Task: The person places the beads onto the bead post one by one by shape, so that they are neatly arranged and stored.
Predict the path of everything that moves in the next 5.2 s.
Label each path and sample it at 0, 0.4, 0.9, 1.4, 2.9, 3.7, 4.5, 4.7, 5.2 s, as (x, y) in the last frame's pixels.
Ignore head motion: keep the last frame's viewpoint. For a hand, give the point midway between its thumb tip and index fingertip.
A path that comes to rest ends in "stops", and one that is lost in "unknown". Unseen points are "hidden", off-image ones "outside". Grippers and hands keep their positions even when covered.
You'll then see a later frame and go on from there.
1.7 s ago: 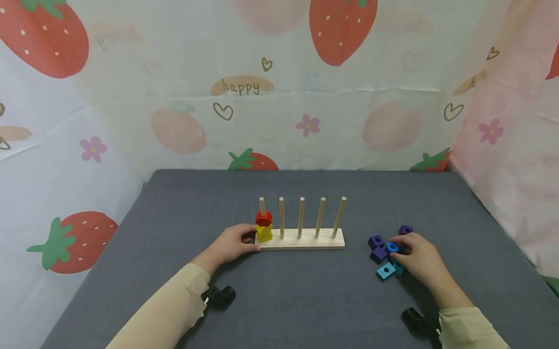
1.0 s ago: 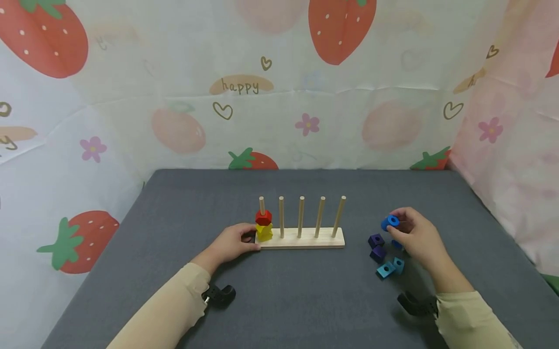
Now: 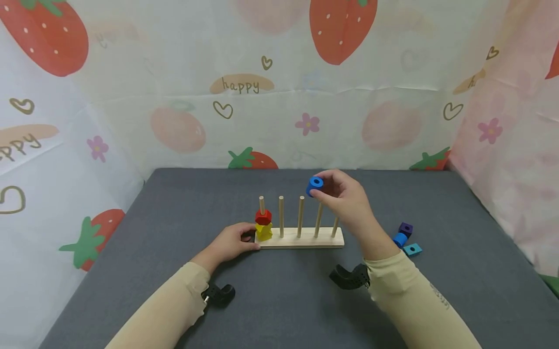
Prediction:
blue cylindrical bead: (314, 186) (292, 188) (284, 191) (281, 198) (282, 231) stops
right hand: (307, 186) (284, 188) (277, 191) (275, 198) (279, 225) (290, 216) (361, 209) (382, 213) (389, 228)

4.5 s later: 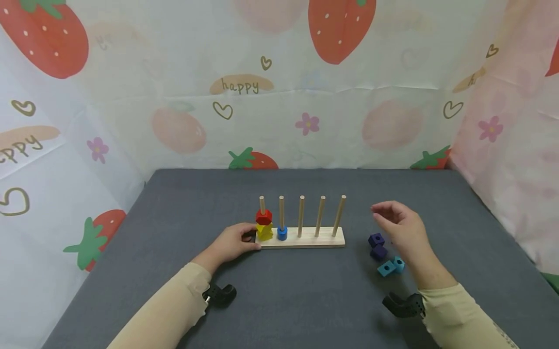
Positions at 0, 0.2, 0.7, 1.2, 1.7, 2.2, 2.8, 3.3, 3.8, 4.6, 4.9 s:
blue cylindrical bead: (399, 239) (399, 239) (399, 239) (400, 240) (400, 239) (401, 230) (387, 215) (354, 189) (309, 186) (284, 190) (282, 192)
right hand: (362, 209) (383, 212) (391, 227) (387, 235) (383, 236) (385, 222) (372, 209) (344, 185) (302, 184) (279, 188) (277, 191)

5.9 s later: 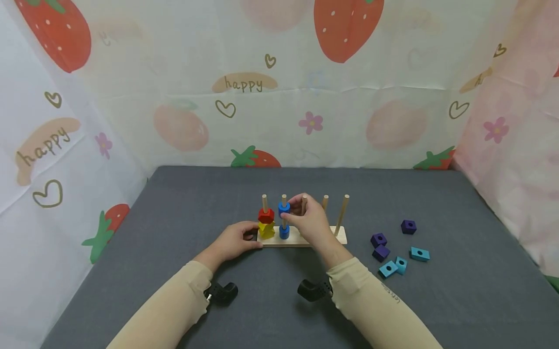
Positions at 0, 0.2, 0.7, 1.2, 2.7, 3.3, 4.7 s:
blue cylindrical bead: (284, 209) (284, 212) (284, 224) stops
turquoise rectangular bead: (419, 254) (419, 254) (419, 254) (419, 254) (419, 254) (419, 254) (402, 220)
right hand: (282, 207) (282, 210) (282, 222) (285, 221) (368, 218) (410, 236) (388, 216)

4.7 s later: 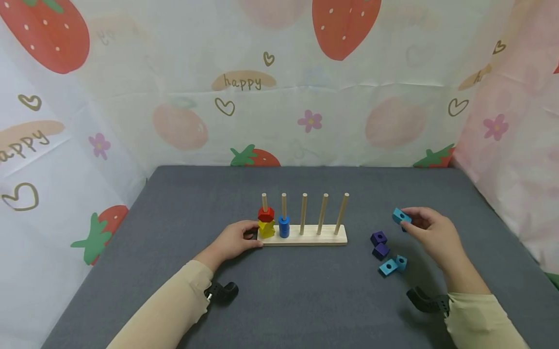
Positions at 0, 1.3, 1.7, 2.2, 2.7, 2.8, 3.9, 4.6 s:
turquoise rectangular bead: (402, 217) (308, 191) (307, 193) (305, 198) (304, 203) (304, 203) (302, 226) (302, 231)
right hand: (388, 214) (303, 190) (301, 191) (300, 196) (302, 198) (302, 199) (301, 222) (304, 220)

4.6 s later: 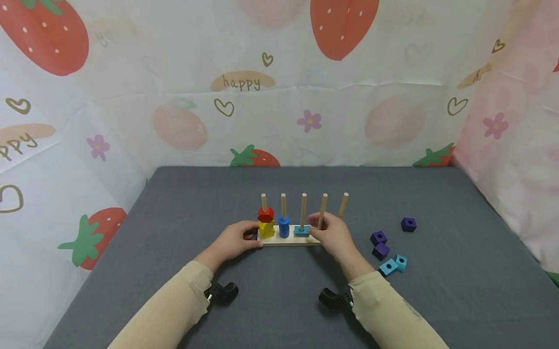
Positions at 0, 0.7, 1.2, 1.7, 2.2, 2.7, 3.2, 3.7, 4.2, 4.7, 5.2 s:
turquoise half-round bead: (401, 262) (401, 262) (401, 262) (401, 265) (398, 260) (399, 243) (367, 200) (354, 187) (331, 186) (309, 189) (305, 191)
right hand: (303, 220) (334, 221) (378, 233) (384, 254) (388, 254) (389, 238) (361, 201) (345, 185) (323, 184) (303, 188) (300, 189)

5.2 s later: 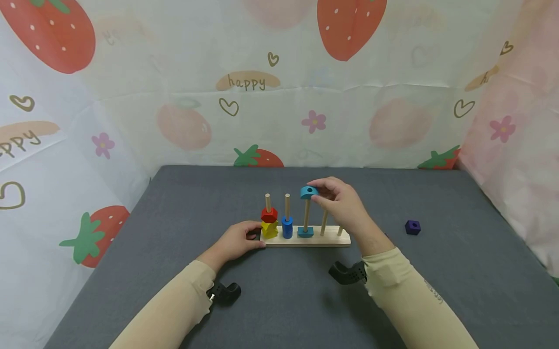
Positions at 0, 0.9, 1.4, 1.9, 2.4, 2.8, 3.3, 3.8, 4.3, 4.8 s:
turquoise half-round bead: (309, 192) (307, 201) (306, 208) (306, 223) (305, 228) stops
right hand: (304, 190) (304, 197) (305, 206) (304, 218) (304, 223) (306, 221) (323, 221) (363, 230) (382, 249) (379, 260)

